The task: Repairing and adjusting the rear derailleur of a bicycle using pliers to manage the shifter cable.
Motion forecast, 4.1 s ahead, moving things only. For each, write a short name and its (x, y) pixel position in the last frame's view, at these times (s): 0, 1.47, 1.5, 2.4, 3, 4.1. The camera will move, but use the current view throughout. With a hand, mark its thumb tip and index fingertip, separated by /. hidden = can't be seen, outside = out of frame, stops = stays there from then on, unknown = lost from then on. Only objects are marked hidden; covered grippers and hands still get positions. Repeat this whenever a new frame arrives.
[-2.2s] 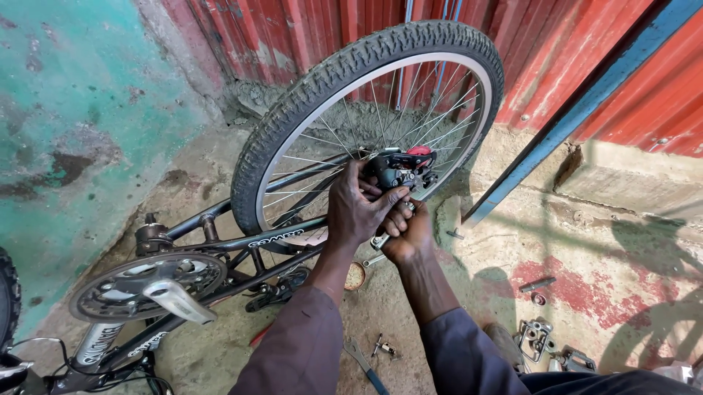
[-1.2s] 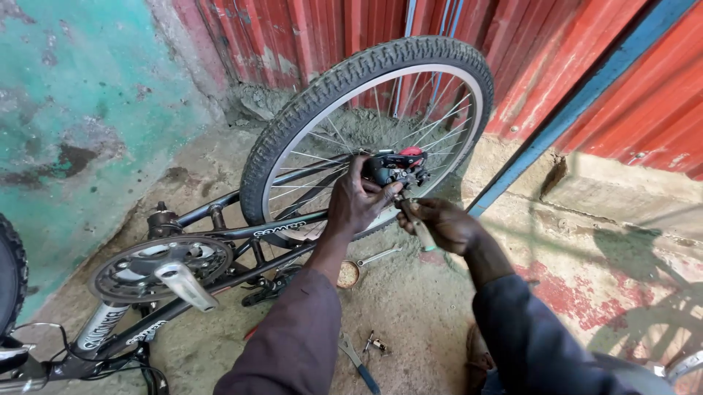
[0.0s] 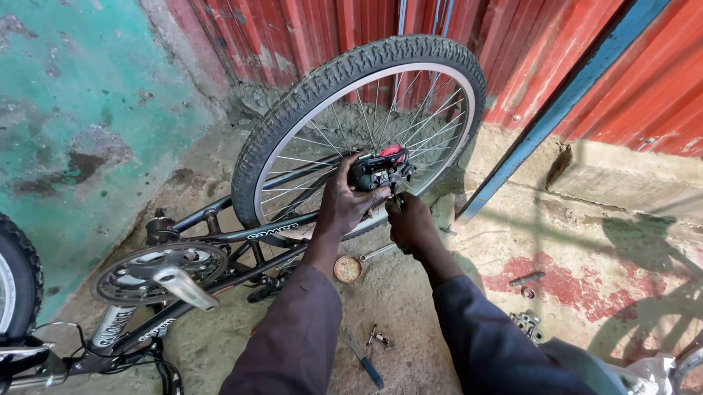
black rear derailleur with red pulley: (380, 169) (370, 178) (368, 175) (380, 269) (402, 258) (391, 248)
folding hex key multi-tool: (397, 200) (398, 201) (398, 201) (401, 257) (443, 247) (431, 237)
left hand: (388, 192)/(366, 158) (378, 201)/(360, 169) (377, 199)/(358, 169) (401, 293)/(385, 255) (411, 263)/(414, 240) (408, 261)/(402, 230)
right hand: (386, 208)/(392, 211) (397, 208)/(401, 203) (395, 207)/(397, 204) (403, 263)/(401, 259) (424, 244)/(434, 222) (418, 232)/(430, 210)

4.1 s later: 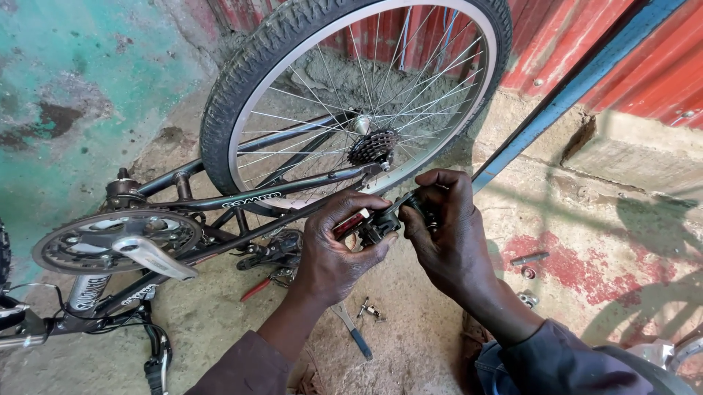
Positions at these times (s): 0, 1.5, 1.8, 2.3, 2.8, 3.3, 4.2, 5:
black rear derailleur with red pulley: (376, 224) (367, 240) (363, 242) (366, 244) (369, 247) (369, 251) (373, 247) (376, 253)
folding hex key multi-tool: (424, 213) (428, 221) (424, 225) (422, 224) (432, 222) (433, 222) (432, 224) (424, 251)
left hand: (395, 240)/(389, 204) (383, 213)/(386, 200) (374, 207)/(379, 205) (374, 208)/(378, 206) (380, 216)/(384, 202) (388, 220)/(389, 200) (384, 214)/(384, 199) (386, 211)/(393, 201)
right hand: (409, 207)/(425, 180) (391, 221)/(403, 204) (385, 223)/(394, 201) (390, 217)/(394, 201) (392, 219)/(404, 198) (394, 218)/(406, 201) (395, 214)/(402, 201) (410, 216)/(404, 194)

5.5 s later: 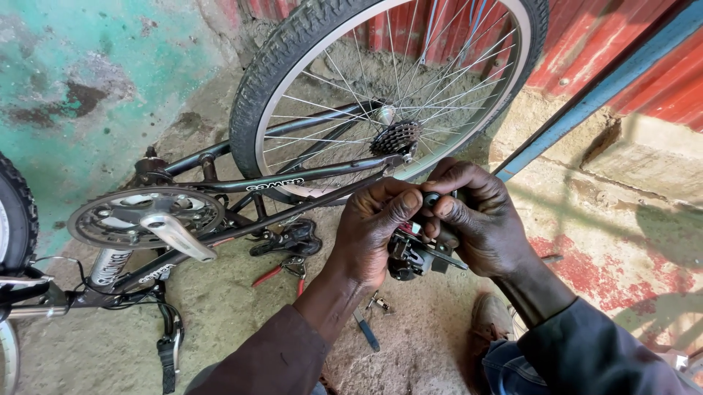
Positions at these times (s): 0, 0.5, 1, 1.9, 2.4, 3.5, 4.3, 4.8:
black rear derailleur with red pulley: (408, 248) (404, 243) (397, 240) (378, 225) (397, 217) (419, 214) (383, 236) (372, 254)
folding hex key multi-tool: (443, 248) (462, 203) (459, 200) (443, 195) (449, 191) (494, 169) (454, 181) (414, 257)
left hand: (416, 199)/(425, 193) (404, 190)/(413, 196) (397, 186)/(405, 174) (407, 169)/(405, 150) (407, 162)/(407, 138) (410, 155)/(415, 143) (404, 167)/(405, 165) (386, 178)/(386, 181)
right hand: (438, 197)/(431, 187) (423, 200)/(430, 180) (407, 189)/(417, 172) (412, 170)/(418, 157) (414, 168)/(421, 155) (422, 156)/(427, 137) (408, 177)/(412, 160) (408, 174)/(399, 176)

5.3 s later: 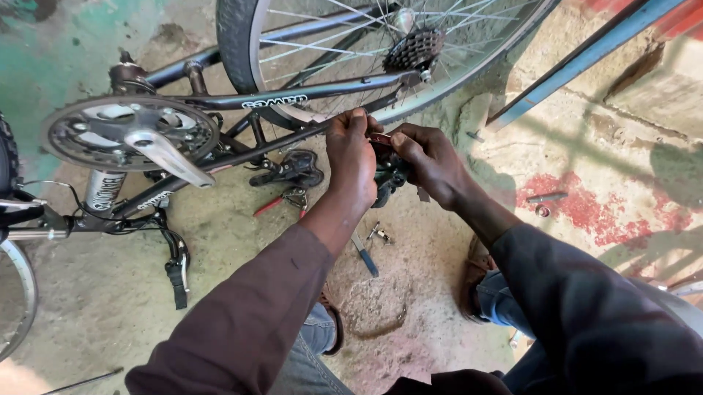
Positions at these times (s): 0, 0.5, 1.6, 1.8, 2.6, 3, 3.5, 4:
black rear derailleur with red pulley: (388, 167) (413, 198) (477, 200) stops
folding hex key multi-tool: (420, 187) (432, 229) (472, 216) stops
round copper-coloured tin lid: hidden (365, 139) (419, 139) (484, 152) hidden hidden hidden hidden
small metal clip: hidden hidden hidden hidden (433, 53) (455, 55) (455, 58) (446, 62)
left hand: (354, 113)/(363, 117) (341, 102)/(338, 106) (357, 124)/(347, 122) (378, 138)/(372, 133) (414, 58)/(426, 53) (438, 72)/(445, 59) (449, 80)/(449, 69) (436, 75)/(433, 82)
right hand: (398, 132)/(387, 153) (430, 188)/(427, 201) (399, 191)/(404, 181) (450, 188)/(466, 179) (438, 72)/(446, 61) (458, 80)/(473, 62) (460, 81)/(468, 74) (469, 71)/(453, 73)

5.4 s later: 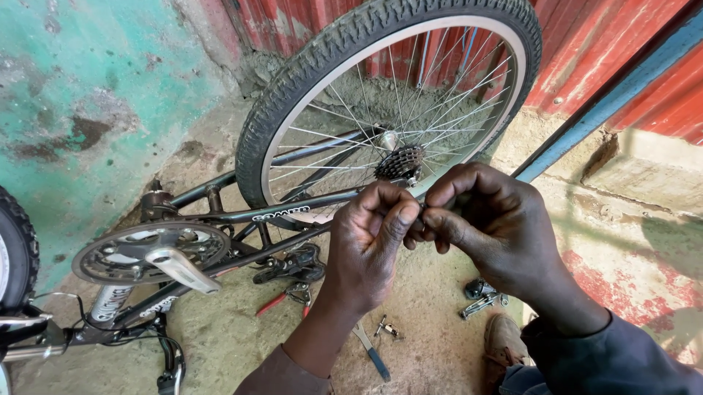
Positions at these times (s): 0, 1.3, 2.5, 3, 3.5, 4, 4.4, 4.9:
small metal clip: (422, 205) (407, 207) hidden hidden hidden hidden hidden hidden
left hand: (414, 211)/(415, 214) (411, 216)/(405, 207) (362, 207)/(365, 210) (369, 200)/(368, 214) (365, 234)/(362, 243) (258, 336)/(264, 336) (283, 364)/(288, 360) (298, 325)/(294, 321)
right hand: (430, 222)/(433, 209) (418, 213)/(412, 211) (406, 228)/(412, 210) (381, 203)/(378, 194) (389, 228)/(385, 212) (270, 345)/(265, 335) (351, 341)/(356, 323) (323, 340)/(329, 337)

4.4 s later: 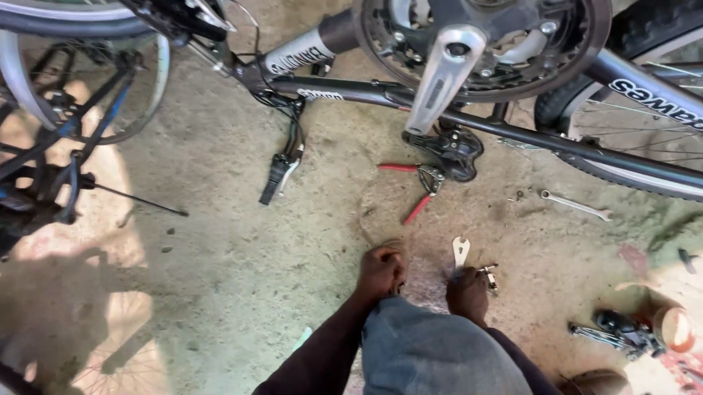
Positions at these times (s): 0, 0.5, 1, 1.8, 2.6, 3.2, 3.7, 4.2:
red-handled cable pliers: (422, 183) (417, 198) (496, 189) outside outside outside outside outside
left hand: (398, 259)/(401, 258) (417, 234)/(416, 228) (494, 187)/(504, 188) outside outside outside outside outside
right hand: (448, 283)/(465, 275) (452, 274)/(455, 274) (543, 218)/(600, 179) unknown

